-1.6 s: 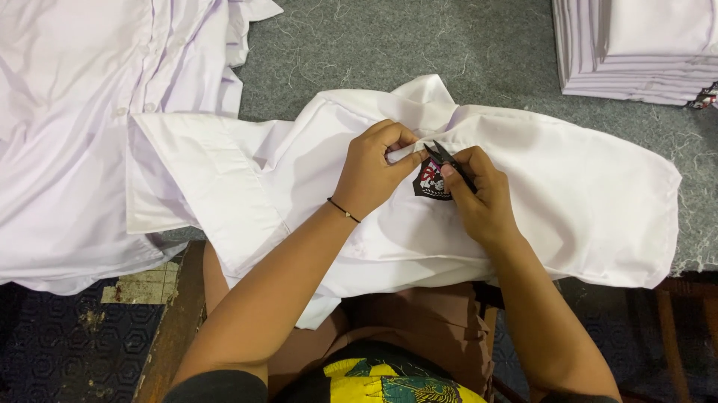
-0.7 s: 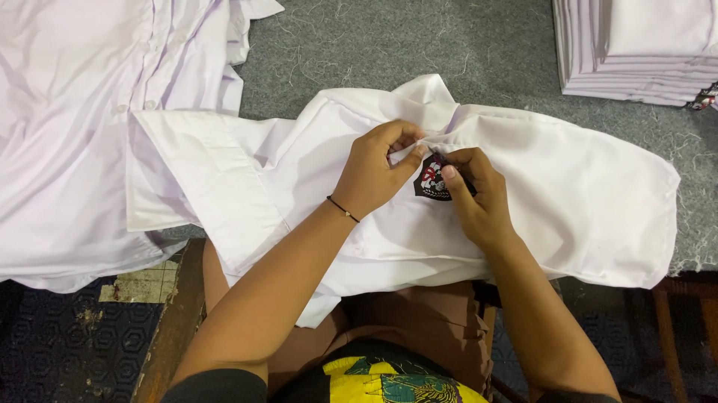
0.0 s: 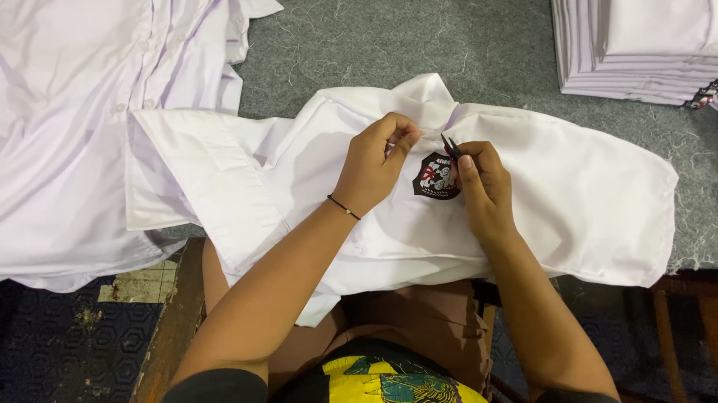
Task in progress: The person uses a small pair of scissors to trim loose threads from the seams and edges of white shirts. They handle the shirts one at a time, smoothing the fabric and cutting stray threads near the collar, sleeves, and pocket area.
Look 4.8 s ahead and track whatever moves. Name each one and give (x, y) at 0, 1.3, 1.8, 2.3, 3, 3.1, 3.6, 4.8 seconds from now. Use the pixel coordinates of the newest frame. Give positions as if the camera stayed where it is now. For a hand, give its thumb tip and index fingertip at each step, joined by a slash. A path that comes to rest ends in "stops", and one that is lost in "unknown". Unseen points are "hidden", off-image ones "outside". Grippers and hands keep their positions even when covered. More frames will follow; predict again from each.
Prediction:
left hand: (414, 131)/(414, 133) (420, 148)/(423, 137) (419, 142)/(423, 123) (420, 144)/(414, 132) (425, 145)/(417, 132) (423, 145)/(417, 131) (421, 146)/(418, 135) (419, 140)/(421, 140)
right hand: (466, 154)/(452, 155) (456, 157)/(464, 150) (450, 160)/(461, 151) stops

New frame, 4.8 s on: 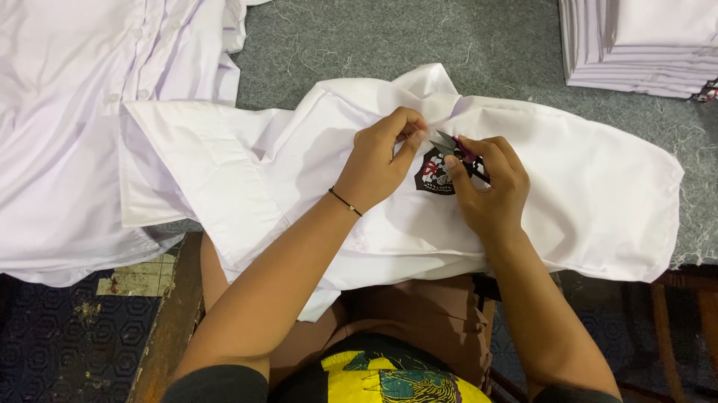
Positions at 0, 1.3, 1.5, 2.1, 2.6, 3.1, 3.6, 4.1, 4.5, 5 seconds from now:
small black and purple thread scissors: (460, 152) (454, 152) (453, 152) (461, 153) (452, 153) (440, 145) (437, 144) (515, 149) (515, 143) (519, 140)
left hand: (421, 132)/(423, 133) (417, 124)/(426, 134) (416, 126)/(425, 136) (407, 110)/(410, 120) (409, 123)/(406, 128) (407, 122)/(407, 134) (406, 125)/(405, 136) (411, 125)/(401, 125) (379, 97)/(389, 102) (396, 105)/(408, 97)
right hand: (452, 152)/(461, 143) (450, 150)/(458, 143) (449, 149)/(458, 143) (454, 149)/(462, 144) (445, 153)/(457, 141) (439, 146)/(446, 136) (434, 141)/(439, 135) (504, 142)/(511, 136) (517, 147)/(516, 141) (521, 147)/(519, 140)

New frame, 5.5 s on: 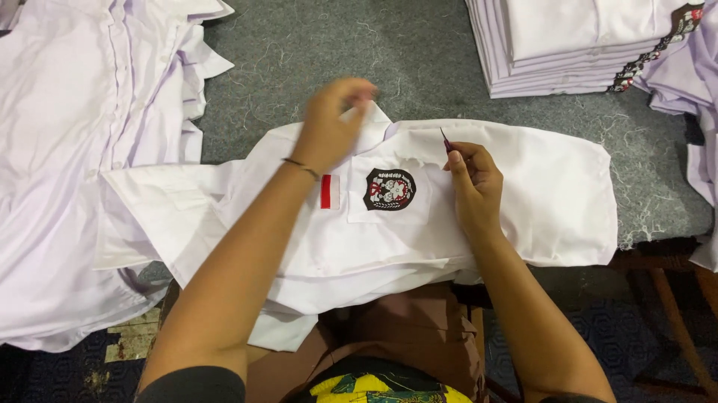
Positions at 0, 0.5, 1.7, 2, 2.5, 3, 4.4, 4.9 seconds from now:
small black and purple thread scissors: (450, 149) (448, 150) (422, 142) (417, 132) (461, 115) (455, 124) (447, 147) (442, 148)
left hand: (364, 111)/(367, 90) (396, 100)/(388, 107) (389, 178)/(392, 176) (388, 177)/(390, 177) (390, 165)/(382, 170) (411, 157)/(410, 149) (413, 171)/(410, 152) (409, 172)/(406, 150)
right hand: (457, 152)/(450, 145) (455, 151)/(448, 145) (408, 164)/(420, 148) (404, 162)/(416, 147) (424, 132)/(447, 130) (458, 109)/(444, 130) (436, 159)/(431, 149) (433, 158)/(430, 153)

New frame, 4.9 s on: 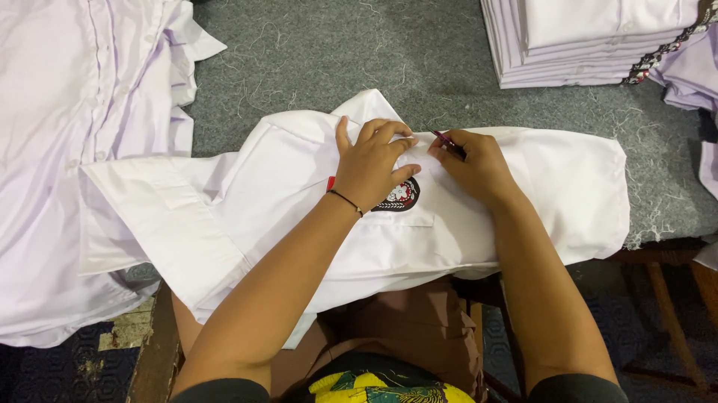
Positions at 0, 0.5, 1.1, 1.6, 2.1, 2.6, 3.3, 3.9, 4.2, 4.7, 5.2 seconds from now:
small black and purple thread scissors: (450, 143) (439, 148) (464, 125) (450, 150) (466, 84) (423, 180) (429, 162) (453, 151) (454, 150) (450, 151) (445, 153)
white shirt with pocket badge: (369, 210) (370, 212) (368, 211) (365, 212) (354, 201) (356, 203) (352, 204) (356, 198) stops
left hand: (414, 169)/(413, 145) (415, 170)/(412, 144) (374, 136)/(353, 100) (290, 101)/(288, 106) (221, 58)/(220, 39) (376, 232)/(376, 226) (372, 237)/(374, 234) (388, 199)/(384, 186) (395, 187)/(390, 187) (372, 160)/(372, 166) (384, 191)/(391, 188)
right hand: (440, 153)/(437, 148) (436, 158)/(436, 151) (453, 129)/(458, 128) (424, 161)/(431, 144) (453, 96)/(455, 101) (405, 201)/(405, 184) (403, 176)/(413, 169) (422, 156)/(443, 163) (423, 156)/(439, 163) stops

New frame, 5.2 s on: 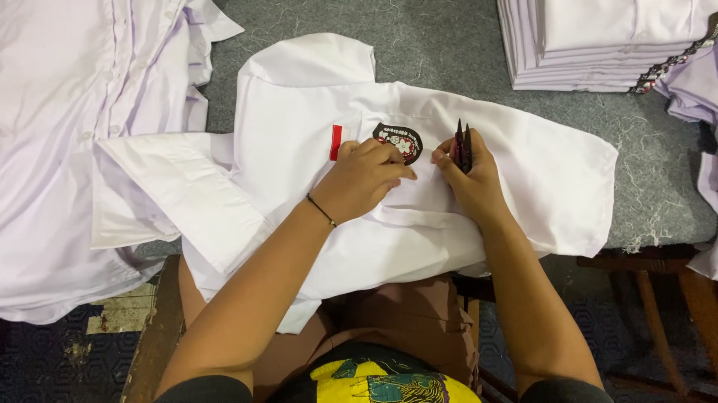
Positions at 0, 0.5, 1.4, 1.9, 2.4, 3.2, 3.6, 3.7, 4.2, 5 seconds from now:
small black and purple thread scissors: (462, 147) (460, 147) (459, 148) (459, 147) (452, 150) (451, 180) (446, 181) (446, 181) (448, 179) (463, 159)
left hand: (400, 181)/(407, 178) (413, 182)/(403, 179) (416, 185)/(415, 187) (414, 186)/(405, 184) (413, 188)/(409, 182) (415, 178)/(411, 179) (414, 180)/(412, 180) (414, 180)/(412, 181) (414, 173)/(414, 176) (401, 189)/(411, 179)
right hand: (437, 151)/(451, 157) (436, 152)/(451, 158) (436, 151)/(450, 158) (436, 152)/(451, 158) (437, 153)/(443, 155) (449, 188)/(450, 171) (445, 185)/(443, 174) (445, 185)/(443, 175) (449, 182)/(448, 173) (452, 162)/(452, 146)

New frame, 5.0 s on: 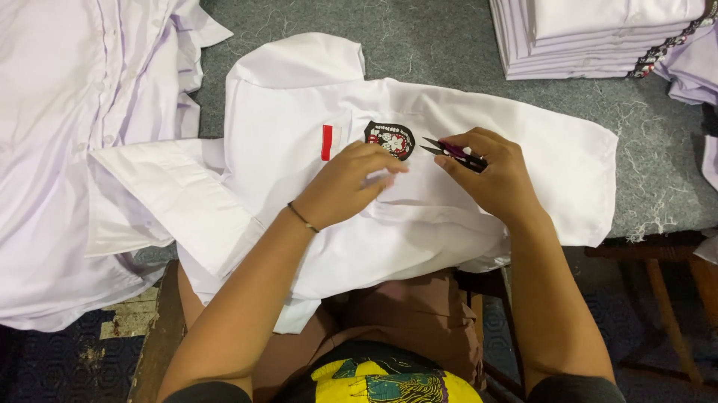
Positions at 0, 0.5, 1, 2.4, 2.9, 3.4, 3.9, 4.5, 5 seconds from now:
left hand: (391, 186)/(401, 176) (399, 167)/(397, 166) (391, 206)/(407, 196) (372, 185)/(368, 152) (357, 163)/(346, 160) (333, 141)/(332, 155) (210, 117)/(204, 119) (189, 135)/(198, 130) (225, 73)/(236, 78)

